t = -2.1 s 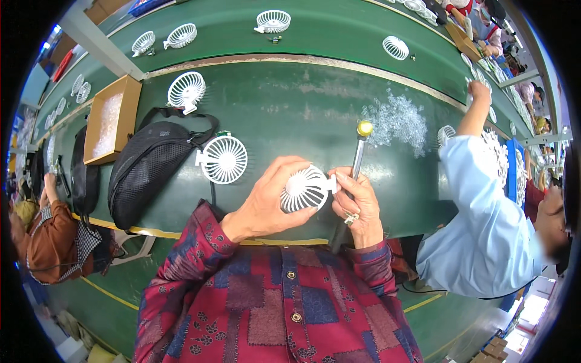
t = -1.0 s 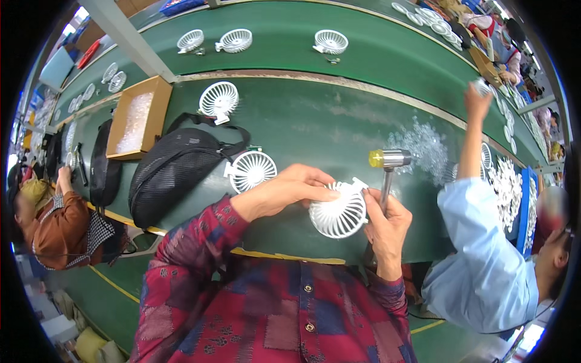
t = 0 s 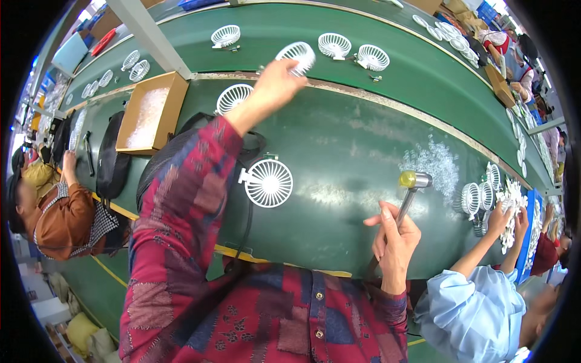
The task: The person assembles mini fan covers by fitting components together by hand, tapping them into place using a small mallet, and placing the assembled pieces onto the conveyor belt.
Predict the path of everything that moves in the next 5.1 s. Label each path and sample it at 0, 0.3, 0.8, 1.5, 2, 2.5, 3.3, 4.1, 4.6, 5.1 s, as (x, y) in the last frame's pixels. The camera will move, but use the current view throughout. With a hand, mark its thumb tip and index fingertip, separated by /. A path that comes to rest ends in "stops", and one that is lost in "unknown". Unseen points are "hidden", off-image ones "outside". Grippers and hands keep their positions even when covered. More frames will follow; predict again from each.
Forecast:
small mallet with yellow tip: (405, 207) (393, 187) (399, 192) (378, 179) (361, 210) (367, 209) (390, 190) (399, 210) (418, 190) (414, 193)
white round fan cover: (296, 58) (363, 174) (375, 227) (356, 208) (348, 197) (332, 198) (330, 226) (341, 210) stops
left hand: (304, 82)/(297, 67) (352, 220)/(362, 182) (329, 204)/(330, 193) (337, 203)/(346, 205) (334, 198)/(343, 200) (335, 201)/(340, 198) (334, 230)/(333, 220) (333, 226)/(343, 213) (322, 222)/(328, 207) (335, 223)/(333, 183)
right hand: (386, 211)/(380, 205) (378, 197)/(373, 187) (390, 203)/(378, 200) (369, 191)/(360, 190) (346, 232)/(352, 216) (359, 225)/(362, 216) (368, 206)/(366, 206) (389, 222)/(396, 208) (407, 192)/(408, 199) (403, 201)/(403, 200)

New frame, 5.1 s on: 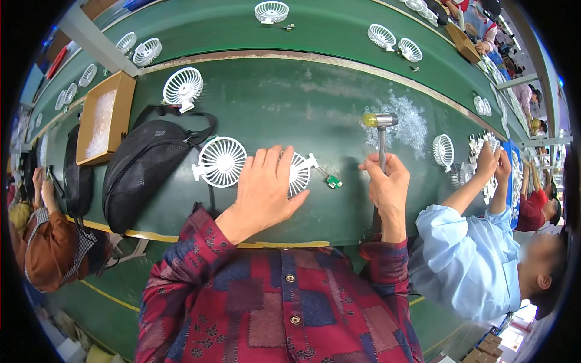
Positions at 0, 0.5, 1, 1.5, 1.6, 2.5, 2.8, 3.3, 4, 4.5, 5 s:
small mallet with yellow tip: (382, 150) (355, 161) (358, 163) (344, 180) (346, 179) (362, 172) (352, 168) (357, 162) (350, 136) (331, 178) (311, 200)
white round fan cover: (289, 174) (310, 193) (309, 197) (304, 188) (304, 187) (255, 7) stops
white round fan cover: (147, 52) (147, 52) (147, 52) (147, 52) (147, 52) (190, 36) (214, 40) (308, 174) (317, 170) (303, 148) (306, 151)
left hand: (301, 191)/(292, 150) (305, 210)/(308, 163) (307, 214)/(309, 165) (305, 202)/(297, 157) (303, 200)/(293, 155) (207, 51)/(201, 46) (225, 48)/(218, 47) (329, 185)/(339, 174) (301, 174)/(311, 183) (297, 171)/(291, 166) (302, 190)/(299, 159)
right hand: (371, 159)/(371, 159) (342, 170)/(331, 173) (343, 172)/(328, 173) (327, 190)/(326, 186) (328, 188)/(327, 185) (345, 181)/(341, 176) (334, 177)/(329, 174) (347, 175)/(337, 176) (349, 146)/(332, 164) (311, 197)/(309, 195) (310, 209)/(310, 188)

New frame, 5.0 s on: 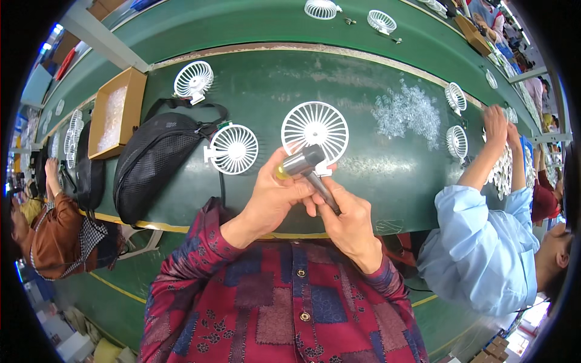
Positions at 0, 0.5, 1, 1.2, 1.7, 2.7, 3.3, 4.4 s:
small mallet with yellow tip: (322, 189) (336, 201) (317, 204) (343, 187) (326, 181) (378, 148) (367, 153) hidden
white round fan cover: (314, 134) (314, 138) (331, 153) (321, 139) (321, 137) (315, 174) (312, 168) hidden
left hand: (312, 178)/(309, 148) (305, 182)/(288, 135) (304, 188)/(289, 137) (302, 173)/(285, 132) (305, 169)/(288, 135) (316, 184)/(311, 159) (317, 195)/(322, 176) (289, 172)/(275, 74)
right hand: (321, 198)/(321, 177) (329, 194)/(331, 174) (314, 203)/(313, 178) (330, 191)/(332, 181) (319, 190)/(327, 169) (351, 163)/(350, 165) (367, 163)/(371, 158) (395, 137)/(398, 138)

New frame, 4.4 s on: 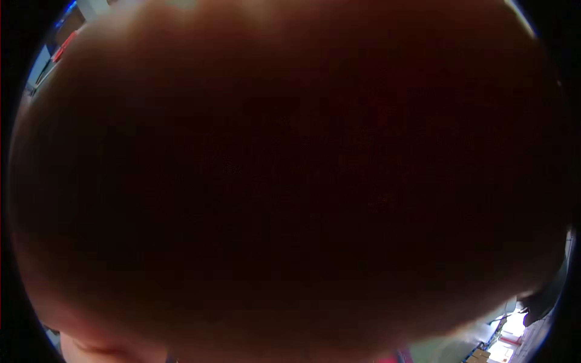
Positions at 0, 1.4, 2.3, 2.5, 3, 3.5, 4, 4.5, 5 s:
small mallet with yellow tip: hidden (365, 182) (342, 181) (343, 180) (343, 182) (352, 178) (349, 183) (356, 174) (369, 164)
white round fan cover: hidden (299, 200) (310, 207) (311, 209) (320, 209) (317, 194) (324, 16) stops
white round fan cover: (186, 92) (186, 92) (186, 92) (186, 92) (186, 92) (186, 92) (188, 89) (295, 141) (332, 176)
left hand: (289, 205)/(287, 113) (286, 229)/(270, 118) (300, 227)/(302, 178) (301, 227)/(302, 178) (301, 224)/(304, 174) (300, 190)/(296, 159) (205, 102)/(194, 96) (288, 183)/(293, 172) (290, 187)/(289, 166)
right hand: (375, 164)/(377, 165) (354, 189)/(348, 190) (335, 188)/(323, 193) (334, 189)/(322, 193) (332, 196)/(320, 191) (337, 186)/(337, 179) (336, 190)/(330, 192) (343, 180)/(332, 177) (362, 174)/(346, 176)

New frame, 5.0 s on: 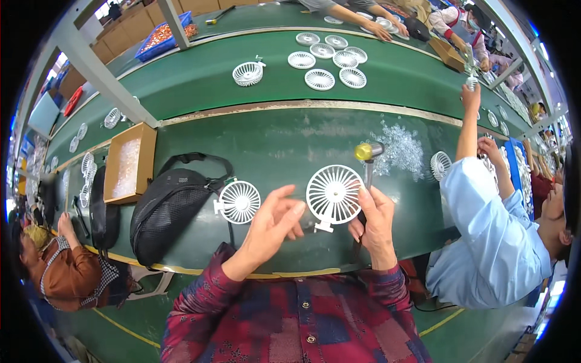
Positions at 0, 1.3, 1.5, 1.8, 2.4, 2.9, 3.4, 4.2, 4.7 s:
small mallet with yellow tip: (369, 177) (330, 205) (339, 200) (339, 199) (307, 227) (353, 179) (375, 190) (394, 169) (393, 176)
white round fan cover: (335, 194) (289, 181) (293, 183) (298, 186) (301, 201) (308, 214) (307, 209) (304, 217) (303, 217)
left hand: (300, 210)/(298, 191) (293, 198)/(306, 200) (296, 199)/(306, 200) (298, 203)/(303, 200) (300, 204)/(310, 222) (318, 233)/(317, 216) (315, 232)/(318, 214) (303, 241)/(309, 224) (317, 234)/(305, 198)
right hand: (362, 188)/(350, 192) (314, 226)/(317, 215) (322, 224)/(328, 212) (326, 221)/(332, 213) (312, 232)/(310, 222) (336, 193)/(338, 200) (371, 206)/(373, 199) (389, 175)/(391, 176) (384, 185)/(382, 189)

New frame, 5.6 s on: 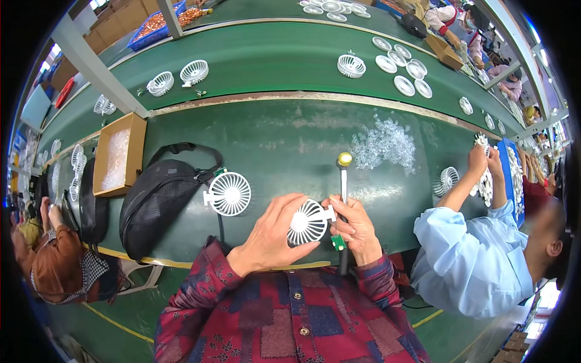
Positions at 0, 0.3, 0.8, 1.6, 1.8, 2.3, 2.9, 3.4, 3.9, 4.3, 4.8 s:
small mallet with yellow tip: (344, 189) (348, 192) (356, 186) (361, 207) (344, 206) (340, 192) (349, 178) (332, 168) (324, 191) (317, 204) (321, 205)
white round fan cover: (306, 222) (305, 221) (305, 211) (263, 44) stops
white round fan cover: (161, 83) (161, 83) (161, 83) (161, 83) (163, 72) (212, 115) (310, 206) (307, 204) (290, 185) stops
left hand: (311, 242)/(306, 198) (310, 240)/(304, 195) (314, 231)/(302, 188) (205, 98)/(196, 83) (200, 92)/(192, 81) (267, 134)/(258, 133) (272, 188)/(272, 176) (298, 212)/(303, 208) (294, 203)/(304, 202) (292, 202)/(302, 197) (295, 202)/(297, 197)
right hand: (334, 199)/(325, 205) (337, 202)/(325, 203) (336, 201)/(331, 195) (341, 210)/(339, 207) (330, 213)/(327, 210) (325, 198)/(320, 193) (330, 190)/(325, 187) (317, 177)/(320, 183) (314, 198)/(315, 194) (309, 229)/(313, 210) (315, 220)/(323, 210)

